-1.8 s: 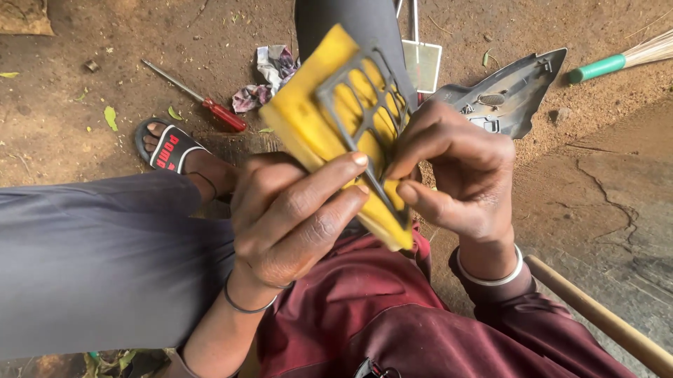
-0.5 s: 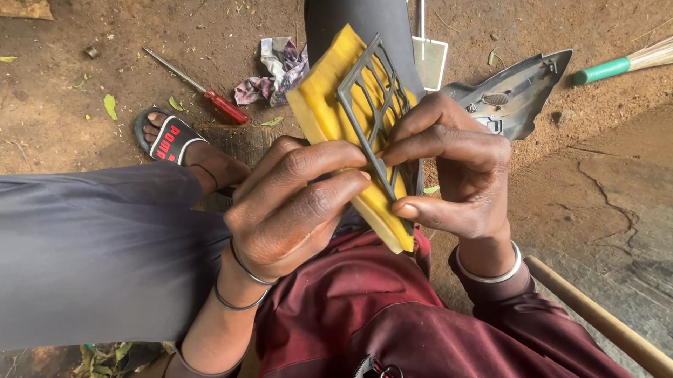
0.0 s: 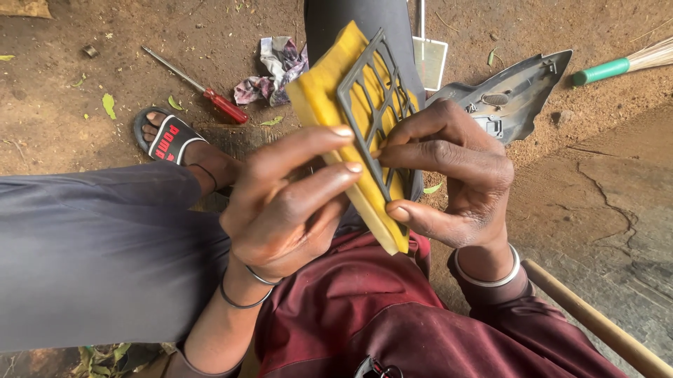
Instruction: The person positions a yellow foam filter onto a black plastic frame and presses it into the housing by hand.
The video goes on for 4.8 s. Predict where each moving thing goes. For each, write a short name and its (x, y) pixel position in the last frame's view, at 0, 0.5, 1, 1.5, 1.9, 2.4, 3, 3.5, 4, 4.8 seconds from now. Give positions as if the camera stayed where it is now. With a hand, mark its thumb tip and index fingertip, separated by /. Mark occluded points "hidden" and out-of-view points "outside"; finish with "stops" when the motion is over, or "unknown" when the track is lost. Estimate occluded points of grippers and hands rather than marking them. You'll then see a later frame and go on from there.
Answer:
yellow foam filter with black plastic grid frame: (360, 131) (348, 115) (360, 59) (378, 105) (383, 121) (363, 147) (346, 156) (338, 157) (337, 171) (329, 161)
left hand: (350, 170)/(348, 161) (321, 152)/(310, 137) (343, 152)/(309, 93) (303, 138)/(267, 90) (315, 138)/(305, 112) (350, 157)/(334, 127) (347, 163)/(332, 124) (353, 172)/(341, 135) (346, 191)/(333, 148) (345, 178)/(326, 137)
right hand: (386, 214)/(386, 155) (362, 196)/(369, 134) (341, 142)/(352, 98) (415, 99)/(434, 46) (418, 116)/(423, 92) (387, 153)/(389, 122) (371, 162)/(373, 114) (382, 147)/(385, 135) (369, 176)/(376, 156) (362, 170)/(370, 156)

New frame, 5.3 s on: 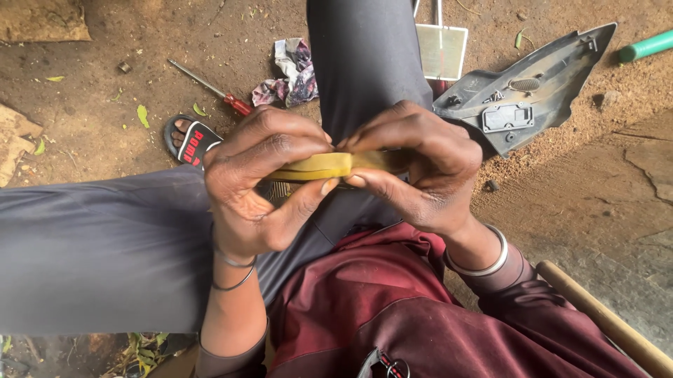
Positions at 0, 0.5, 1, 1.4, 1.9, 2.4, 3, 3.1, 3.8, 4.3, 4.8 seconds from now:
yellow foam filter with black plastic grid frame: (326, 168) (329, 166) (329, 164) (330, 161) (335, 157) (339, 149) (339, 144) (338, 141) (327, 145) (333, 161) (318, 161)
left hand: (330, 174)/(325, 148) (328, 170)/(311, 142) (317, 178)/(300, 133) (334, 173)/(317, 140) (330, 162)/(309, 141) (324, 173)/(298, 115) (331, 159)/(325, 143) (329, 160)/(323, 150) (329, 161)/(316, 148) (327, 166)/(323, 151) (319, 188)/(317, 187)
right hand: (349, 176)/(357, 147) (337, 181)/(337, 145) (356, 163)/(353, 134) (356, 150)/(358, 139) (347, 176)/(353, 137) (352, 178)/(359, 123) (355, 146)/(363, 132) (354, 142)/(365, 131) (346, 157)/(344, 143) (347, 184)/(349, 158) (343, 206)/(347, 183)

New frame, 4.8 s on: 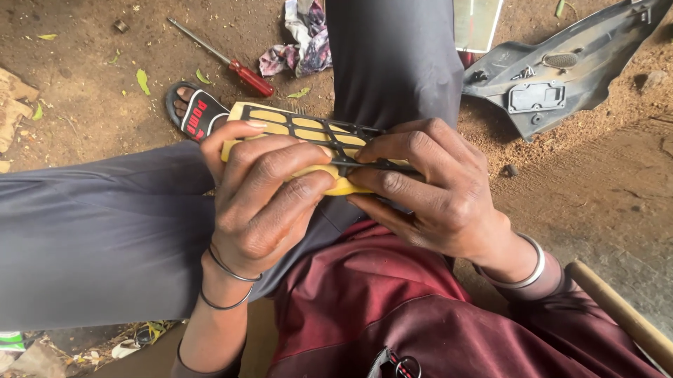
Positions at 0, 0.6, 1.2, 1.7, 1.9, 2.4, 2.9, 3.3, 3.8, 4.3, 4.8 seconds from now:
yellow foam filter with black plastic grid frame: (328, 147) (320, 161) (320, 160) (319, 160) (318, 156) (331, 124) (279, 89) (315, 109) (321, 105) (346, 115) (363, 121)
left hand: (328, 177)/(326, 177) (327, 193)/(327, 198) (329, 200)/(330, 208) (326, 198)/(324, 207) (328, 201)/(331, 207) (265, 155)/(235, 127) (279, 150)/(263, 124) (310, 166)/(295, 149) (331, 158)/(324, 142) (336, 162)/(330, 145) (324, 161)/(316, 136)
right hand: (354, 197)/(360, 173) (354, 210)/(364, 197) (351, 212)/(364, 204) (351, 214)/(361, 200) (345, 210)/(357, 200) (418, 201)/(523, 55) (370, 128)/(376, 98) (389, 139)/(401, 117) (361, 150)/(362, 127) (391, 125)/(392, 91) (407, 130)/(419, 74)

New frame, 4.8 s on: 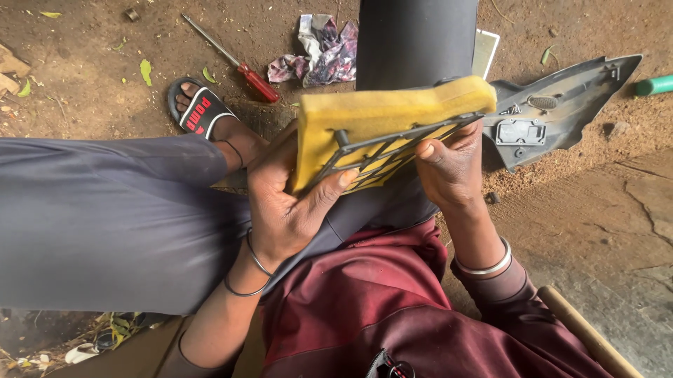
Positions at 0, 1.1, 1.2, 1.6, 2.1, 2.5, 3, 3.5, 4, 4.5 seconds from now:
yellow foam filter with black plastic grid frame: (387, 134) (387, 152) (387, 154) (400, 178) (396, 175) (386, 175) (376, 170) (379, 172) (378, 198) (368, 207)
left hand: (355, 165)/(348, 141) (353, 182)/(346, 150) (353, 186)/(344, 154) (355, 206)/(346, 185) (354, 202)/(341, 183) (360, 210)/(337, 191) (349, 197)/(339, 174) (352, 198)/(342, 164) (370, 211)/(353, 184) (379, 227)/(366, 190)
right hand: (422, 148)/(434, 101) (378, 167)/(431, 76) (380, 163)/(427, 73) (382, 182)/(433, 87) (379, 191)/(428, 91) (377, 197)/(416, 83) (379, 192)/(411, 97) (415, 190)/(446, 129) (423, 231)/(424, 194) (390, 197)/(388, 188)

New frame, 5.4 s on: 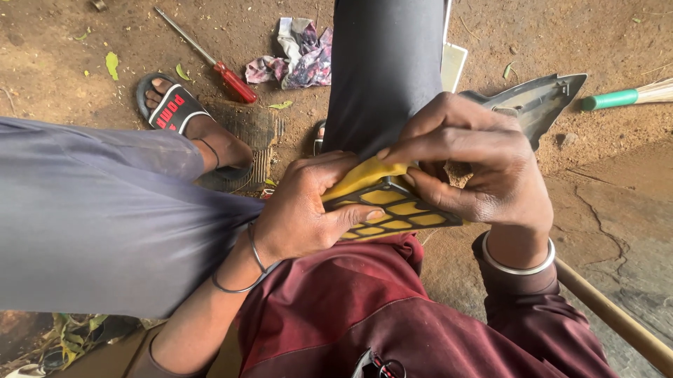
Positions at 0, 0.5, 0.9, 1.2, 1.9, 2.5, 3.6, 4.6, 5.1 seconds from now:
yellow foam filter with black plastic grid frame: (387, 202) (381, 185) (389, 201) (374, 192) (348, 191) (346, 191) (368, 195) (396, 189) (386, 170)
left hand: (382, 216)/(373, 184) (372, 198)/(360, 173) (372, 212)/(379, 187) (374, 217)/(380, 191) (382, 216)/(391, 185) (384, 221)/(392, 188) (382, 217)/(385, 201) (398, 206)/(395, 165) (352, 189)/(355, 155)
right hand: (411, 180)/(402, 158) (400, 189)/(402, 165) (419, 219)/(424, 194) (412, 228)/(426, 216) (406, 223)/(409, 210) (405, 217)/(403, 212) (413, 226)/(409, 205) (416, 194)/(427, 164) (422, 187)/(435, 146)

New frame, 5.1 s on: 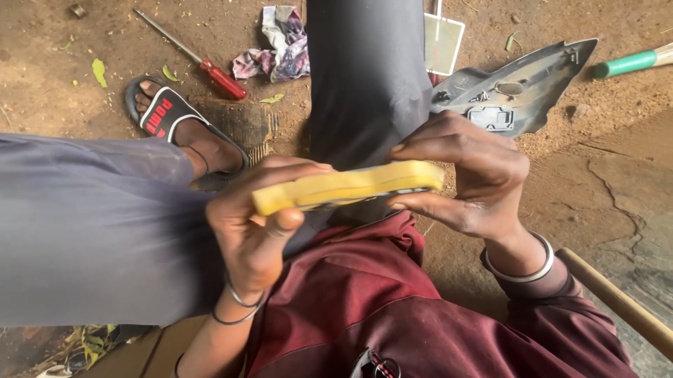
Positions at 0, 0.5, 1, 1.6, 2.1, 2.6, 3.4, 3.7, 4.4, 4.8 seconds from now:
yellow foam filter with black plastic grid frame: (349, 187) (355, 235) (345, 237) (329, 233) (333, 229) (335, 228) (332, 230) (327, 229) (354, 215) (371, 211)
left hand: (305, 216)/(318, 172) (313, 272)/(316, 227) (316, 282)/(314, 264) (356, 303)/(374, 266) (362, 302)/(373, 274) (367, 306)/(385, 272) (364, 302)/(381, 280) (355, 310)/(370, 271) (368, 265)/(361, 218) (364, 238)/(357, 203)
right hand: (393, 200)/(403, 156) (424, 257)/(419, 243) (414, 279)/(418, 281) (397, 276)/(395, 284) (404, 273)/(415, 273) (412, 278)/(417, 266) (402, 293)/(406, 271) (407, 291)/(407, 277) (414, 220)/(414, 207) (413, 215)/(410, 193)

